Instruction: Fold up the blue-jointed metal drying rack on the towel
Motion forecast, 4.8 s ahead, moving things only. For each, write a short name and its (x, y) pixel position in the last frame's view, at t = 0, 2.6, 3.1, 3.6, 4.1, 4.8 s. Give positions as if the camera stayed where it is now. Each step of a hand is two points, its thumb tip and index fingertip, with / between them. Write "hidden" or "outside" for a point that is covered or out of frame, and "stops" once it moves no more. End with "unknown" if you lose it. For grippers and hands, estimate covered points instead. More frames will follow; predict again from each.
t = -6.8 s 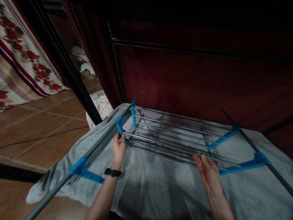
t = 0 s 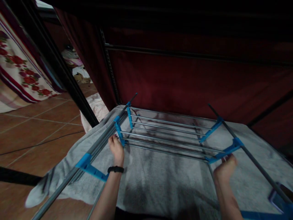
gray metal rod: hidden hidden hidden (123, 97) (157, 117) (161, 173)
right hand: (230, 158)/(227, 154) (184, 179)/(181, 171) (184, 178)/(181, 171) (185, 178)/(182, 171) (186, 178)/(182, 171) (194, 173)/(193, 168)

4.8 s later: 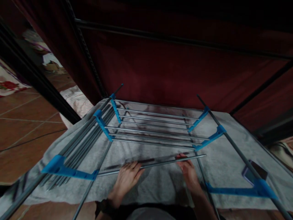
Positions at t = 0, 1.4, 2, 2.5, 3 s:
gray metal rod: (151, 165) (153, 161) (150, 158) (148, 157) (150, 154)
left hand: (141, 169)/(141, 169) (136, 163)/(137, 161) (136, 162)/(137, 160) (136, 160)/(136, 158) (136, 159)/(136, 156)

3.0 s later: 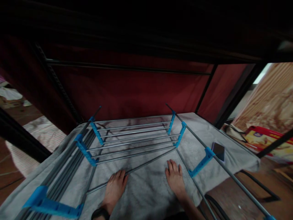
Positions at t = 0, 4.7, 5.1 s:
gray metal rod: (140, 166) (143, 173) (140, 173)
left hand: (126, 175)/(125, 174) (114, 183)/(120, 177) (109, 188)/(116, 182)
right hand: (169, 171)/(166, 163) (181, 157)/(181, 158) (179, 155)/(179, 157)

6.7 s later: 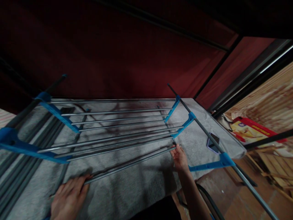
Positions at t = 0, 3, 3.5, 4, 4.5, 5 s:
left hand: (86, 184)/(90, 177) (104, 178)/(104, 174) (98, 177)/(100, 172) (97, 178)/(100, 172) (97, 177)/(99, 170) (97, 177)/(100, 170)

